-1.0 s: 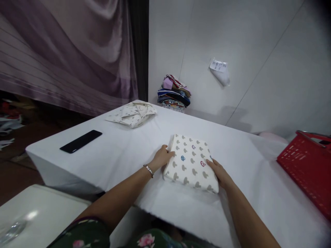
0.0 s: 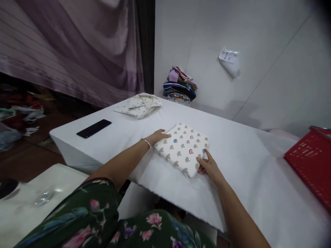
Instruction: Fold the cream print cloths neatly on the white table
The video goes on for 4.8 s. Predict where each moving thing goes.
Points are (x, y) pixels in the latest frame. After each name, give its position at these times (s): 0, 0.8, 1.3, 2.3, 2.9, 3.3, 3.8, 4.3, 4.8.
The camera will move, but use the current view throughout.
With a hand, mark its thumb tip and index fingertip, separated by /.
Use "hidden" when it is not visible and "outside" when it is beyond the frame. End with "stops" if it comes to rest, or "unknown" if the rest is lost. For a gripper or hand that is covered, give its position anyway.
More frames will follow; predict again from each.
left hand: (171, 135)/(165, 131) (157, 146)/(155, 147) (158, 144)/(156, 145) (163, 138)/(160, 143) (172, 142)/(171, 135) stops
right hand: (197, 157)/(205, 149) (182, 172)/(181, 162) (185, 171)/(181, 165) (185, 171)/(181, 164) (185, 172)/(180, 165) (185, 156)/(182, 152) (183, 142)/(186, 136) unknown

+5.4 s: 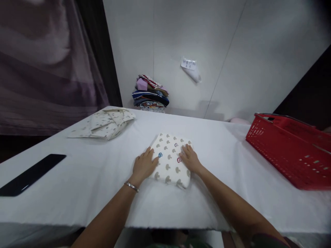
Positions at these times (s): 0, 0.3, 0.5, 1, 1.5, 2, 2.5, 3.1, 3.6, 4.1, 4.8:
folded cream mushroom-print cloth: (170, 158) (170, 157) (171, 158) (179, 156) stops
left hand: (157, 158)/(154, 150) (157, 157)/(154, 149) (152, 151)/(146, 148) (162, 161)/(156, 159) (162, 161)/(156, 158) (161, 162)/(155, 160) (160, 174)/(153, 168) (159, 183)/(155, 183) (158, 179)/(155, 182) (158, 174)/(155, 182) (162, 168)/(160, 161)
right hand: (180, 155)/(182, 148) (185, 167)/(190, 154) (186, 164)/(195, 153) (198, 157)/(199, 148) (200, 179)/(201, 161) (202, 176)/(200, 162) (201, 176)/(202, 164) stops

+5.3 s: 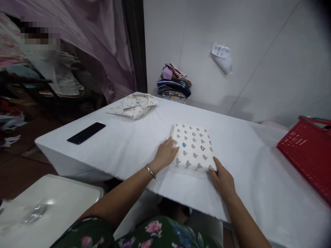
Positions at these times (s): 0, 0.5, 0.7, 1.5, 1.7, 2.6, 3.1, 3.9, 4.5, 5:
left hand: (178, 148)/(176, 142) (179, 147)/(177, 141) (180, 141)/(178, 137) (177, 140)/(177, 135) (176, 140)/(177, 135) (173, 140)/(171, 136) (173, 139)/(171, 134) (173, 140)/(170, 134) (175, 138)/(168, 133) (178, 144)/(168, 134)
right hand: (212, 169)/(214, 158) (212, 169)/(214, 158) (212, 170)/(214, 158) (195, 135)/(198, 130) (195, 134)/(197, 131) (177, 128)/(175, 126) (177, 129)/(175, 127) (186, 127)/(188, 124) (204, 143)/(211, 142) (207, 146)/(215, 140)

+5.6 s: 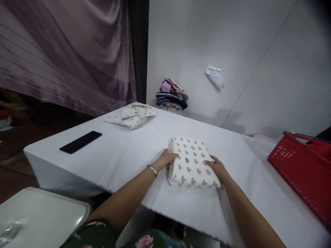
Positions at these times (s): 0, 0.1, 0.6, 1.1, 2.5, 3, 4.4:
folded cream mushroom-print cloth: (192, 161) (192, 161) (190, 160) (175, 106) (172, 147) stops
left hand: (178, 154)/(167, 150) (177, 155)/(168, 148) (176, 147)/(168, 141) (185, 122)/(191, 108) (172, 164)/(169, 166) (171, 164)/(170, 168) (172, 167)/(169, 167)
right hand: (205, 161)/(211, 156) (205, 161)/(210, 156) (203, 159)/(208, 154) (197, 158)/(195, 155) (196, 156)/(190, 154) (197, 154)/(193, 153) (195, 159)/(191, 157)

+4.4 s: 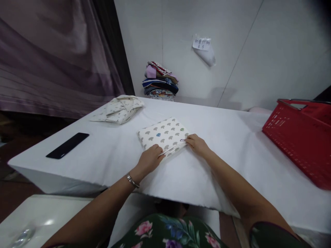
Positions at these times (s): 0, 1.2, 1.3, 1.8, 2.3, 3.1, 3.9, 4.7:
folded cream mushroom-print cloth: (163, 136) (164, 136) (164, 137) (161, 137) (160, 137) (160, 136) (164, 141) (181, 143)
left hand: (164, 155)/(162, 155) (164, 157)/(163, 159) (163, 159)/(164, 160) (163, 161)/(164, 162) (169, 154)/(169, 145) (169, 163)/(173, 152) (146, 137)/(138, 135) (164, 143)/(163, 133)
right hand: (188, 142)/(183, 142) (192, 140)/(186, 138) (192, 140)/(186, 139) (174, 141)/(174, 134) (173, 142)/(173, 134) (168, 137)/(170, 130) (178, 132)/(183, 127) (196, 144)/(201, 133)

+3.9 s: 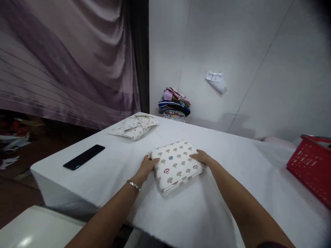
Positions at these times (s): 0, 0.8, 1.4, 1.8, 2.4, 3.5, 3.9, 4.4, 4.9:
folded cream mushroom-print cloth: (176, 164) (195, 170) stops
left hand: (159, 158)/(151, 154) (177, 167)/(176, 155) (174, 182)/(177, 178) (180, 184)/(180, 182) (176, 184)/(176, 185) (184, 178)/(186, 168) (177, 164)/(171, 156) (180, 160)/(175, 160) (178, 163)/(172, 161)
right hand: (191, 156)/(195, 150) (212, 174)/(217, 161) (200, 185)/(195, 179) (190, 185)/(187, 186) (190, 189)/(187, 189) (198, 176)/(199, 167) (212, 171)/(218, 162) (214, 167)/(220, 166) (216, 170)/(223, 167)

